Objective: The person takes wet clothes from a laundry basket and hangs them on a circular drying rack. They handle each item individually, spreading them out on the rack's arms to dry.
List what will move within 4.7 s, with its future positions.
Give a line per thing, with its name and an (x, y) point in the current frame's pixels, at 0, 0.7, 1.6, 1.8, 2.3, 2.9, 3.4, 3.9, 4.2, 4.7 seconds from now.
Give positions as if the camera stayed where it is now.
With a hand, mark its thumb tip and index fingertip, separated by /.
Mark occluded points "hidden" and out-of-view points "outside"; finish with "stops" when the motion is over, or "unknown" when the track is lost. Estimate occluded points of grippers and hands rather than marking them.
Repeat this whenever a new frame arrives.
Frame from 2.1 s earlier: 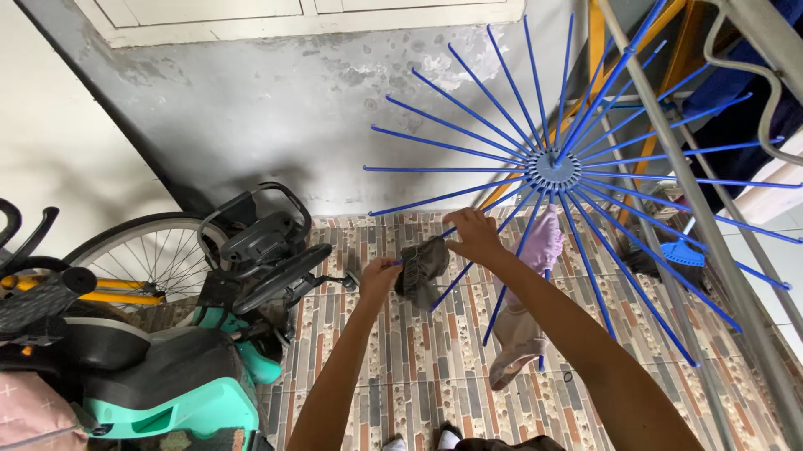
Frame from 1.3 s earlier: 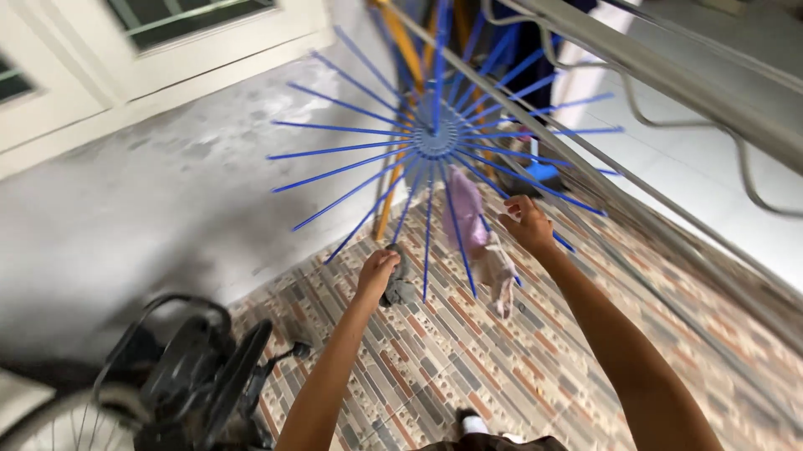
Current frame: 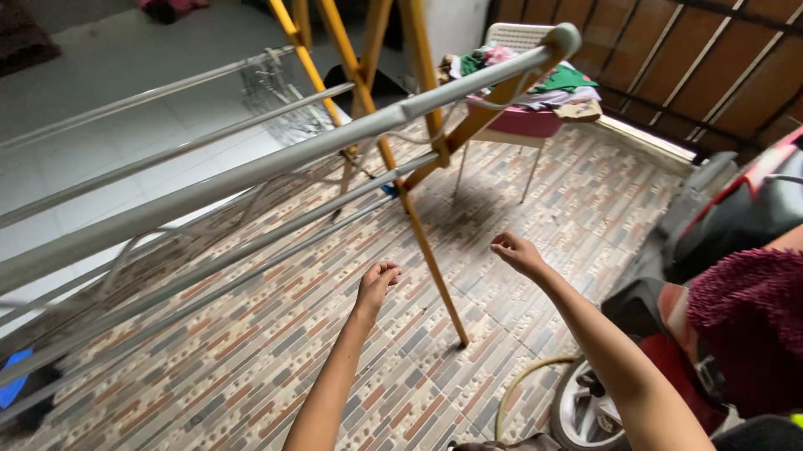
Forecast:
pink camisole: (499, 56) (499, 56) (499, 56) (499, 56) (499, 56) (499, 56) (499, 56) (516, 65) (518, 57) (524, 11)
left hand: (397, 270)/(396, 265) (539, 182)/(538, 180) (563, 103)/(560, 103) (565, 89)/(562, 90) (551, 51)/(550, 51) (521, 30)/(519, 33) (518, 23)/(515, 28) (511, 32)/(508, 38) (514, 27)/(510, 33) (515, 15)/(506, 16)
right hand: (491, 247)/(493, 241) (599, 182)/(598, 183) (612, 82)/(608, 85) (611, 73)/(608, 76) (592, 42)/(590, 45) (549, 42)/(548, 43) (536, 43)/(536, 43) (534, 47)/(536, 47) (532, 30)/(533, 36) outside

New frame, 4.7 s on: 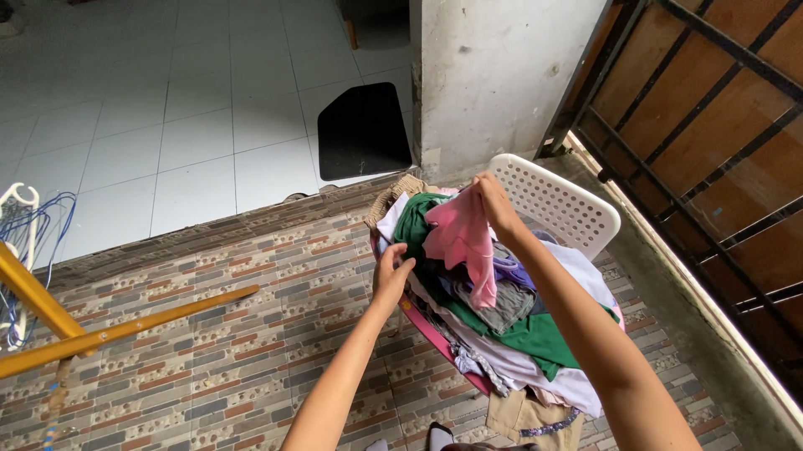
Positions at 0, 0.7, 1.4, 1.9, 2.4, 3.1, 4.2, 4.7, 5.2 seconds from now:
pink camisole: (464, 238) (444, 247) (340, 288) (358, 303) (356, 313) (334, 306) outside outside outside
left hand: (415, 260)/(407, 246) (359, 274)/(362, 271) (321, 251)/(331, 255) (329, 259)/(332, 246) (255, 287)/(264, 286) (223, 311)/(230, 321) outside outside unknown
right hand: (477, 180)/(474, 191) (503, 154)/(497, 153) (358, 268)/(360, 249) (340, 270)/(342, 278) (373, 227)/(374, 234) (384, 244)/(388, 258) outside outside outside

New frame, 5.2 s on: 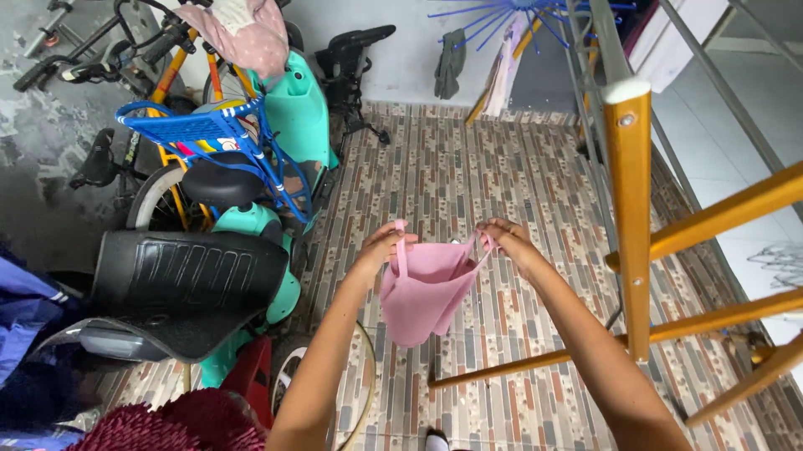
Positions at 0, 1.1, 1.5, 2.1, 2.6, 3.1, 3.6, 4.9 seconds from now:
pink camisole: (424, 292) (391, 175) (403, 150) (412, 108) (408, 78) (412, 44) (413, 22) (465, 47)
left hand: (403, 232)/(407, 222) (355, 97)/(362, 97) (368, 68)/(373, 72) (391, 27)/(394, 31) outside outside outside outside
right hand: (481, 226)/(481, 230) (427, 91)/(427, 98) (427, 57)/(426, 66) (431, 25)/(431, 32) outside/(421, 4) outside outside outside

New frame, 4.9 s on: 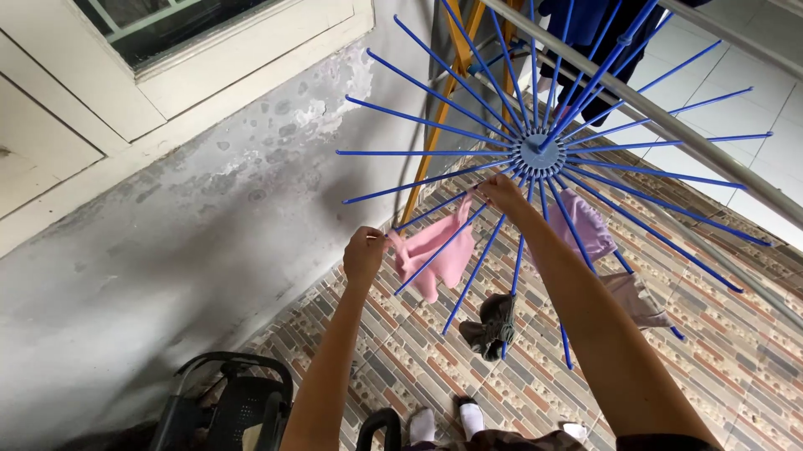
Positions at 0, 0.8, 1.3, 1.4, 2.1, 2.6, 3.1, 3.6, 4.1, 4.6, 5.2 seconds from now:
left hand: (388, 236)/(382, 234) (519, 239)/(516, 233) (800, 378)/(788, 368) outside outside outside outside outside unknown
right hand: (478, 188)/(481, 190) (596, 233)/(598, 231) outside outside outside outside unknown

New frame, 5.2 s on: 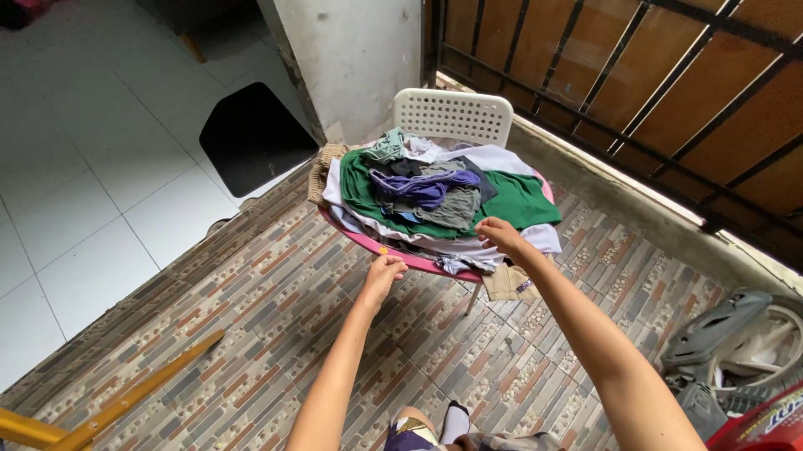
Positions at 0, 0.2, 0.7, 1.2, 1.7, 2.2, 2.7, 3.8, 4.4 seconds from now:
dark purple underwear: (424, 187) (424, 187) (424, 187) (413, 180) (414, 175) (369, 122) (378, 208) (275, 330) outside
left hand: (404, 264)/(402, 260) (403, 236)/(400, 233) (389, 182)/(388, 183) (377, 154)/(377, 149) (385, 182)/(371, 186) (335, 155)/(308, 135) (345, 198)/(343, 230) (231, 334)/(244, 316) outside
right hand: (477, 231)/(475, 229) (467, 213)/(466, 212) (451, 174)/(450, 166) (414, 135)/(422, 138) (427, 88)/(426, 92) (451, 121)/(455, 120) (393, 145)/(404, 149) (249, 310)/(269, 314) outside

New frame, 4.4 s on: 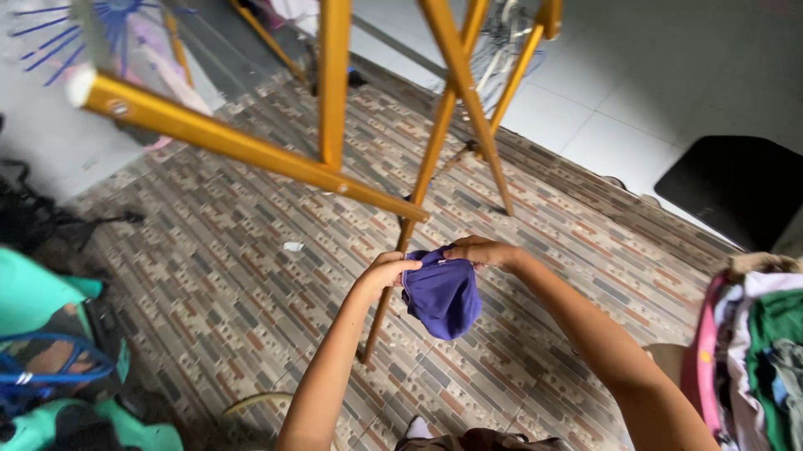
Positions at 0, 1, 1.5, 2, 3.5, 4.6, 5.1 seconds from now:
dark purple underwear: (440, 293) (208, 289) (127, 254) (47, 202) (145, 39) outside outside
left hand: (421, 267)/(415, 264) (168, 275)/(160, 273) (88, 238)/(87, 239) (19, 191)/(22, 189) (141, 16)/(156, 28) outside outside
right hand: (438, 255)/(446, 263) (199, 241)/(207, 242) (112, 208)/(126, 212) (60, 168)/(71, 174) (150, 3)/(163, 16) outside outside/(162, 4)

